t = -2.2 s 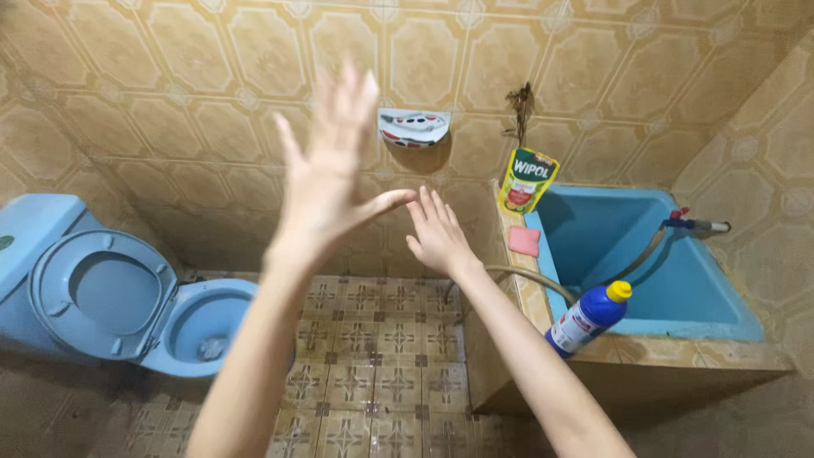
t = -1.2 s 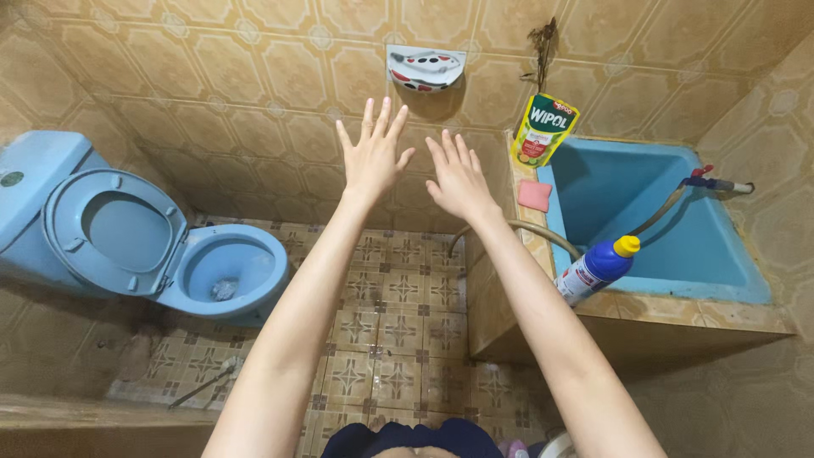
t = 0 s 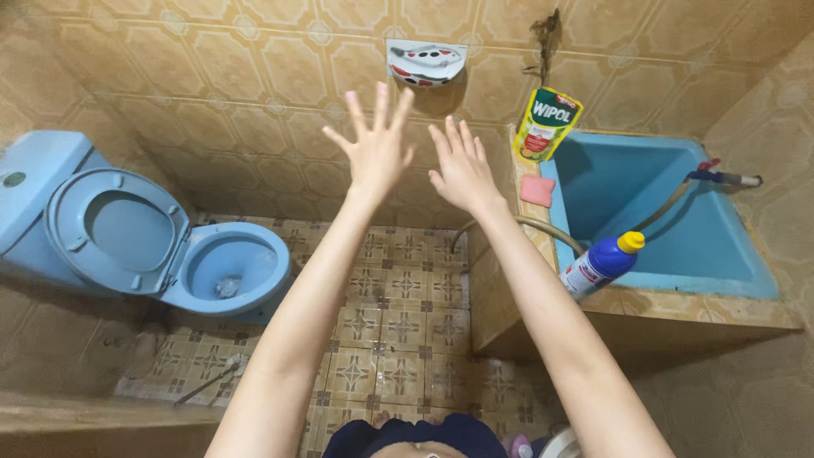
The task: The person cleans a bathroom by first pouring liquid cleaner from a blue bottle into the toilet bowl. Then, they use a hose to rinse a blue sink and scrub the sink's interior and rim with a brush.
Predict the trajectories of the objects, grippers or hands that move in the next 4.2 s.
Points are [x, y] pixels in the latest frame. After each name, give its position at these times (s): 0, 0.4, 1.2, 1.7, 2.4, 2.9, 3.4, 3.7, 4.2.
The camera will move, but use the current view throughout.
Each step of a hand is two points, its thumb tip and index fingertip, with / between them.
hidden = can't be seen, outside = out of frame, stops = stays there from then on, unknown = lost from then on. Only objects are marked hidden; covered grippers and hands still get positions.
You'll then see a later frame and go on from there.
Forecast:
blue cleaner bottle: [600, 266] [600, 266] [600, 266] [600, 266] [600, 266] [600, 266] [605, 261] [591, 265] [523, 288]
yellow bottle cap: [631, 242] [631, 242] [631, 242] [631, 242] [631, 242] [631, 242] [644, 233] [620, 237] [535, 246]
left hand: [411, 148]/[407, 91] [398, 182]/[389, 136] [460, 224]/[463, 181] [421, 217]/[403, 171] [443, 204]/[437, 158] [457, 257]/[450, 217] [457, 295]/[454, 257] [476, 268]/[471, 233] [535, 257]/[547, 228]
right hand: [433, 173]/[435, 124] [493, 210]/[509, 164] [478, 229]/[488, 185] [500, 246]/[513, 201] [485, 219]/[494, 172] [542, 265]/[567, 226] [594, 255]/[645, 249] [572, 266]/[618, 251] [503, 293]/[533, 257]

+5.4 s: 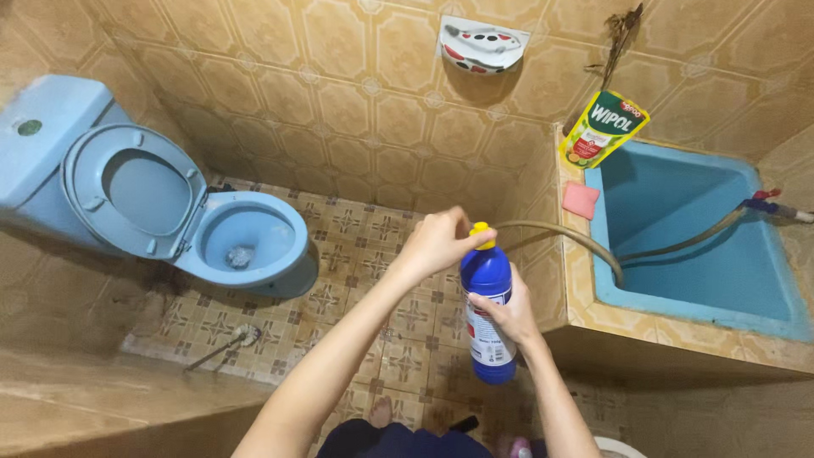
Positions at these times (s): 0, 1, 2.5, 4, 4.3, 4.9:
blue cleaner bottle: [488, 309] [445, 186] outside [390, 61] [407, 92] [372, 122]
yellow bottle cap: [482, 235] hidden hidden hidden hidden [353, 134]
left hand: [488, 241]/[467, 228] [443, 213]/[438, 202] [391, 110]/[392, 124] [379, 56]/[375, 76] [400, 86]/[394, 103] [366, 116]/[365, 133]
right hand: [467, 298]/[483, 266] [439, 147]/[451, 138] outside [388, 32]/[381, 46] [410, 70]/[402, 82] [366, 98]/[365, 111]

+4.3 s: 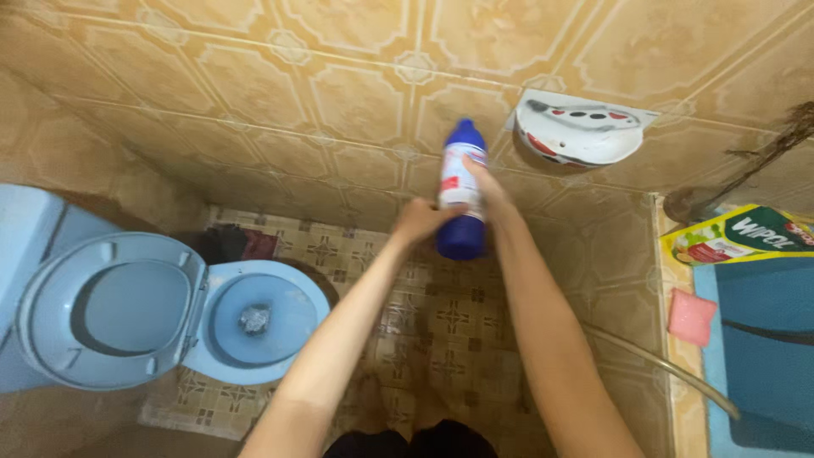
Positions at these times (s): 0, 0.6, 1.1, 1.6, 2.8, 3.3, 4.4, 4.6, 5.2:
blue cleaner bottle: [463, 190] [408, 209] [441, 231] [519, 235] [265, 169] [290, 144] [124, 151] [59, 187] [6, 232]
yellow bottle cap: hidden [388, 251] [411, 262] hidden [262, 226] [272, 210] [162, 217] [140, 223] [69, 268]
left hand: [463, 211]/[448, 217] [405, 225]/[401, 232] [435, 243]/[431, 243] [506, 221]/[499, 235] [256, 181]/[269, 206] [258, 166]/[279, 189] [106, 202]/[148, 199] [81, 215]/[124, 204] outside/[50, 254]
right hand: [466, 156]/[452, 169] [400, 185]/[396, 194] [439, 202]/[434, 217] [517, 210]/[520, 230] [243, 147]/[264, 154] [272, 114]/[283, 127] [58, 139]/[121, 127] [1, 196]/[66, 171] outside

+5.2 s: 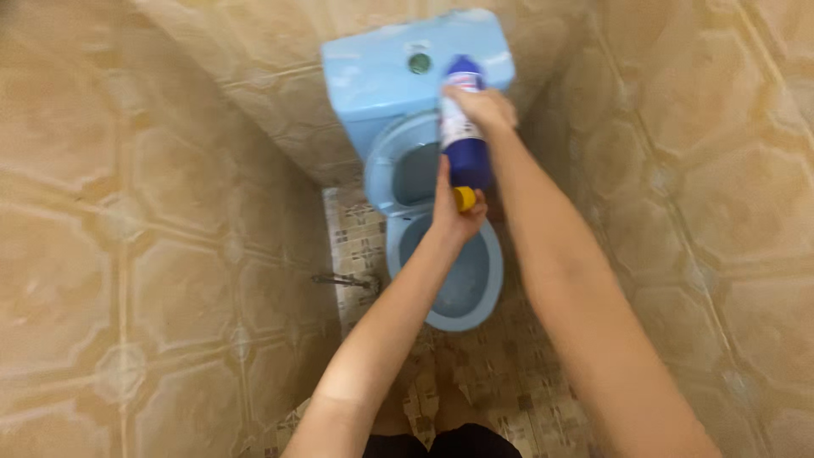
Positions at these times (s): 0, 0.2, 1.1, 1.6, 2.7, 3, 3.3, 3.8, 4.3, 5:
blue cleaner bottle: [464, 123] [447, 114] [306, 108] [285, 186] [323, 270] [307, 272] [319, 306] [353, 309] [350, 430] outside
yellow bottle cap: [464, 198] [457, 194] [384, 206] [350, 213] [363, 302] [337, 301] [355, 337] [358, 352] outside outside
left hand: [440, 159]/[468, 175] [432, 153]/[457, 168] [348, 180]/[366, 173] [308, 208]/[327, 188] [331, 270]/[347, 268] [300, 278]/[329, 272] [315, 317]/[346, 308] [351, 327]/[360, 327] [346, 449]/[353, 432] outside
right hand: [436, 88]/[474, 103] [421, 89]/[458, 100] [268, 101]/[303, 88] [253, 205]/[277, 163] [285, 301]/[306, 246] [268, 297]/[299, 248] [285, 343]/[317, 291] [316, 313]/[358, 295] [328, 423]/[352, 411] outside

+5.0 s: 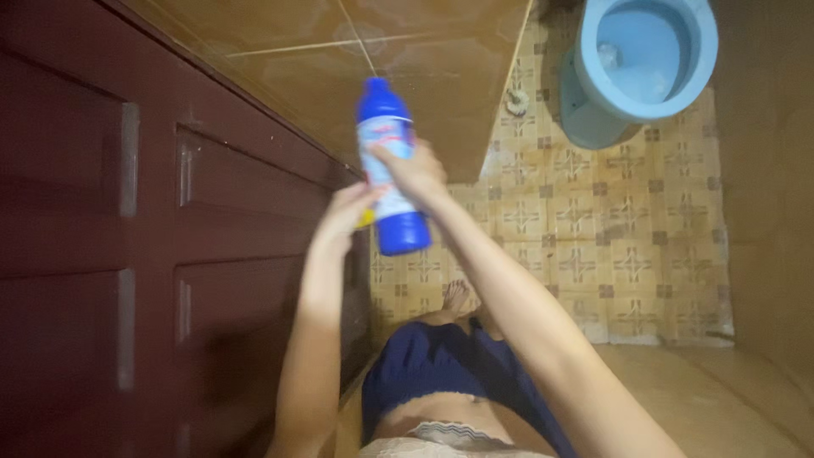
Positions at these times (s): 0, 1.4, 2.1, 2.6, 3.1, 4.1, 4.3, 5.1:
blue cleaner bottle: [390, 168] [396, 187] [445, 181] [668, 314] [669, 456] outside outside outside
yellow bottle cap: [366, 218] [375, 222] [418, 228] hidden hidden outside outside outside
left hand: [386, 187]/[389, 186] [386, 196]/[392, 200] [443, 214]/[439, 195] [633, 337]/[656, 306] [654, 431]/[658, 426] outside outside outside
right hand: [375, 147]/[398, 152] [373, 169]/[412, 168] [438, 180]/[455, 166] [656, 317]/[672, 311] outside outside outside outside

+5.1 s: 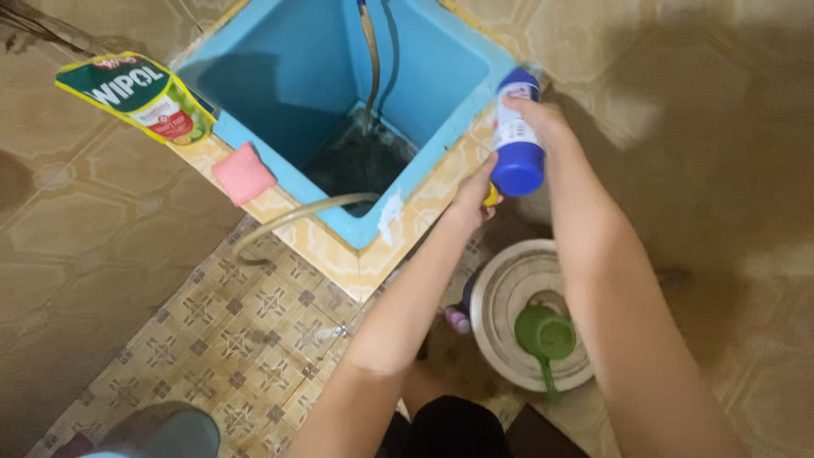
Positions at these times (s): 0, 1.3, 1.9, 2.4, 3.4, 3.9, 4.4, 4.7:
blue cleaner bottle: [518, 132] [448, 251] [342, 255] [281, 194] [307, 234] [334, 272] [464, 332] [534, 411]
pink sponge: [243, 174] [243, 174] [243, 174] [223, 182] [119, 99] [115, 147] [298, 414] [487, 360]
green and yellow Wipol pouch: [142, 98] [142, 98] [142, 98] [142, 98] [164, 129] [156, 167] [310, 361] [480, 321]
left hand: [491, 153]/[496, 170] [399, 274]/[405, 273] [249, 202]/[243, 212] [239, 191]/[231, 195] [97, 91]/[102, 91] [72, 129]/[77, 135] [247, 337]/[253, 331] [447, 320]/[454, 310]
right hand: [498, 98]/[501, 106] [434, 249]/[458, 238] [328, 255]/[348, 238] [267, 209]/[290, 178] [292, 251]/[316, 217] [311, 297]/[343, 261] [433, 344]/[482, 327] [501, 413]/[555, 413]

